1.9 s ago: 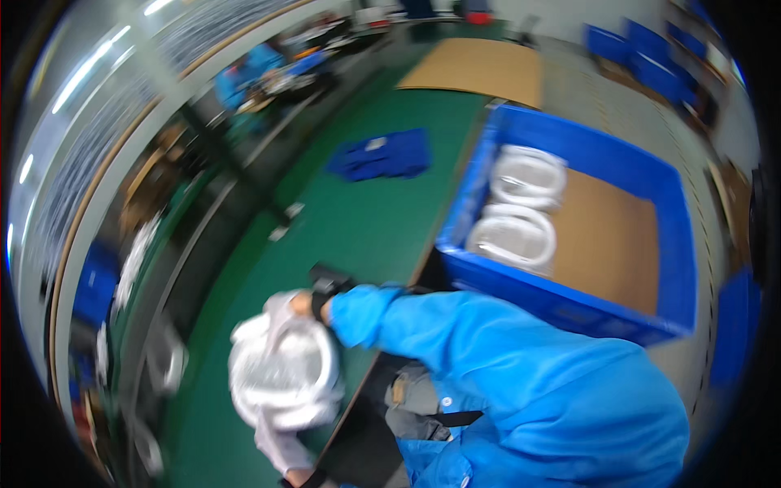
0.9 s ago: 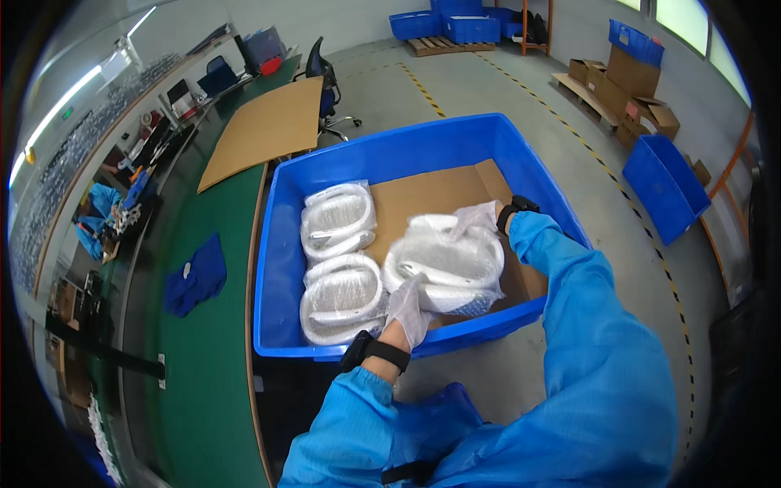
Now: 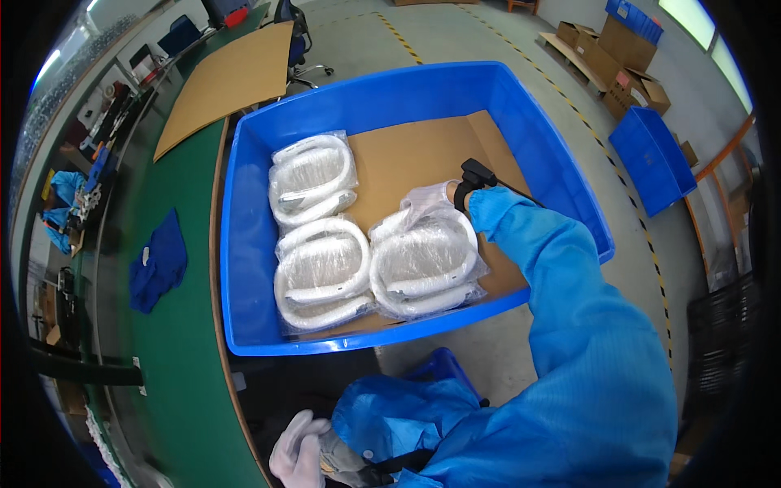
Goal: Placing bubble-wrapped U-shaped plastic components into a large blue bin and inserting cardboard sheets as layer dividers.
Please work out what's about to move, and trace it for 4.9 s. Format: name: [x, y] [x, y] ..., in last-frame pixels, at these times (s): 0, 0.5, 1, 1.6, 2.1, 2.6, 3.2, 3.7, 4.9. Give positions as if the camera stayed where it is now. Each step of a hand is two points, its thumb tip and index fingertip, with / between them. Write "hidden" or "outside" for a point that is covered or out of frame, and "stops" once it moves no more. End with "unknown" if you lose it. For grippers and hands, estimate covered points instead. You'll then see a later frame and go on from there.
bunch of bubble-wrapped white U-shaped parts: [423, 262] [418, 247] stops
bubble-wrapped white U-shaped part: [141, 481] [141, 481] [141, 481] [141, 481] [141, 481] [132, 448] [125, 460] outside outside
left hand: [313, 440]/[306, 419] outside outside [203, 485]/[203, 480] outside unknown
right hand: [414, 237]/[409, 219] [423, 257]/[417, 204] [224, 330]/[224, 303] [206, 480]/[198, 475] [135, 438]/[134, 431] [137, 428]/[139, 413] [130, 421]/[134, 418] [181, 462]/[176, 451] outside/[195, 460]

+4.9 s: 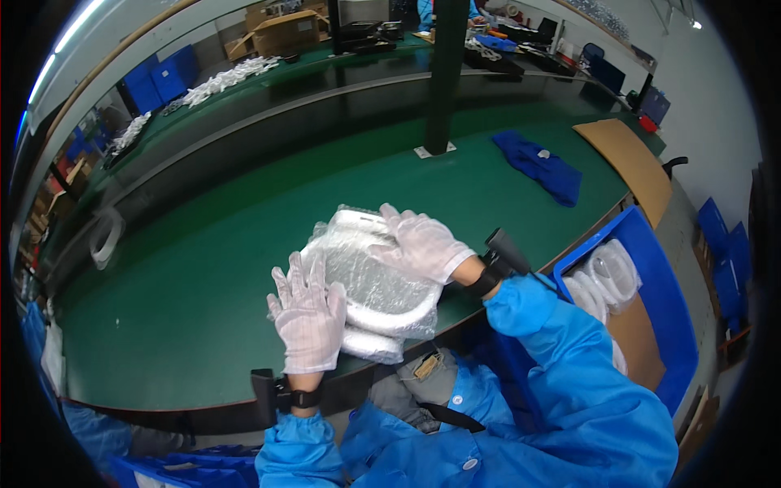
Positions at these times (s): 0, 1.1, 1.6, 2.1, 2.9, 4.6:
bubble-wrapped white U-shaped part: [372, 278] [383, 278] [604, 317] [638, 353] [631, 359] [629, 343]
bubble-wrapped white U-shaped part: [364, 299] [381, 290] [604, 328] [642, 357] [633, 356] [628, 345]
left hand: [338, 294]/[313, 260] [328, 277]/[305, 265] [558, 288]/[543, 249] [622, 333]/[605, 310] [613, 351]/[600, 344] [617, 367]/[615, 368]
right hand: [380, 253]/[398, 220] [392, 257]/[383, 246] [601, 328]/[597, 300] [650, 363]/[643, 358] [653, 367]/[644, 362] [655, 352]/[657, 357]

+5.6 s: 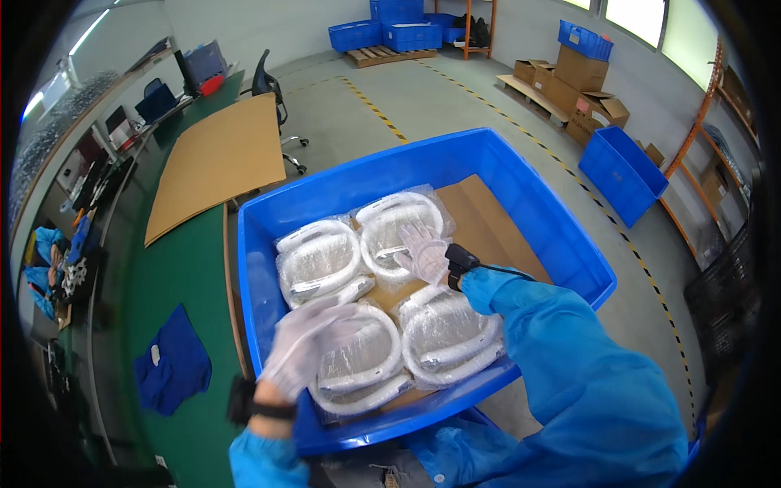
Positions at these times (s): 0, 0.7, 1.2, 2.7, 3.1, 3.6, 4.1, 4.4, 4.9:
right hand: [402, 260]/[405, 233] [245, 474]/[245, 458] outside outside outside outside outside outside outside

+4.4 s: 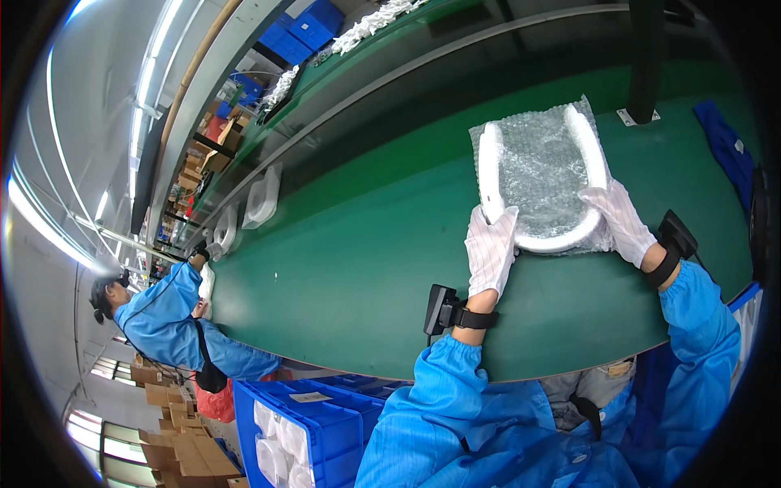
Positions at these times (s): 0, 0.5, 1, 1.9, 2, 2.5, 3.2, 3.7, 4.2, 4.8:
right hand: [593, 212]/[578, 201] [594, 207]/[582, 197] [593, 208]/[582, 201] [589, 198]/[582, 193] [590, 197]/[582, 197] [592, 196]/[582, 196] [588, 198]/[586, 193] [589, 198]/[586, 195] [592, 200]/[581, 197] [581, 204]/[579, 186]

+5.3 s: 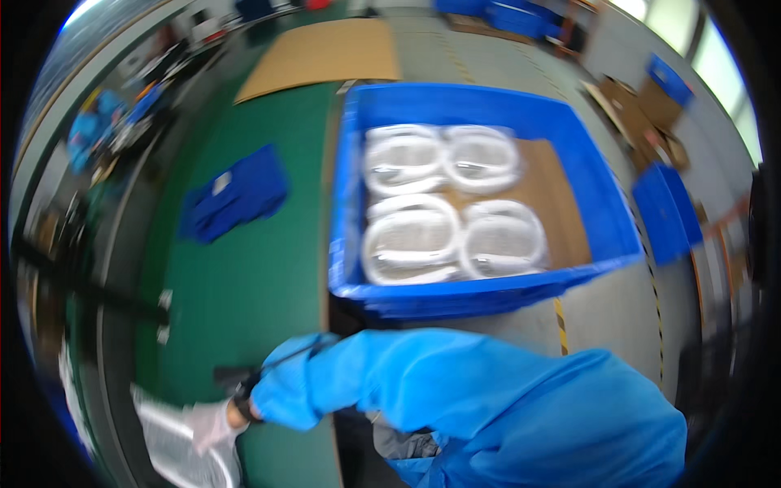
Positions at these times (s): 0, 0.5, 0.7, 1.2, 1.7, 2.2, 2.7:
bubble-wrapped white U-shaped part: [185, 444] [179, 438] [209, 418] [530, 145] [547, 162] [537, 164] [537, 164]
left hand: outside/[215, 484] [221, 481]/[209, 474] [255, 469]/[238, 466] [424, 410]/[399, 391] [416, 426]/[402, 415] [394, 427]/[381, 418] [407, 448]/[399, 439]
right hand: [201, 456]/[208, 451] [209, 453]/[208, 440] [244, 422]/[238, 393] [573, 176]/[571, 181] [566, 171]/[569, 180] [565, 183]/[567, 186] [540, 186]/[541, 173]

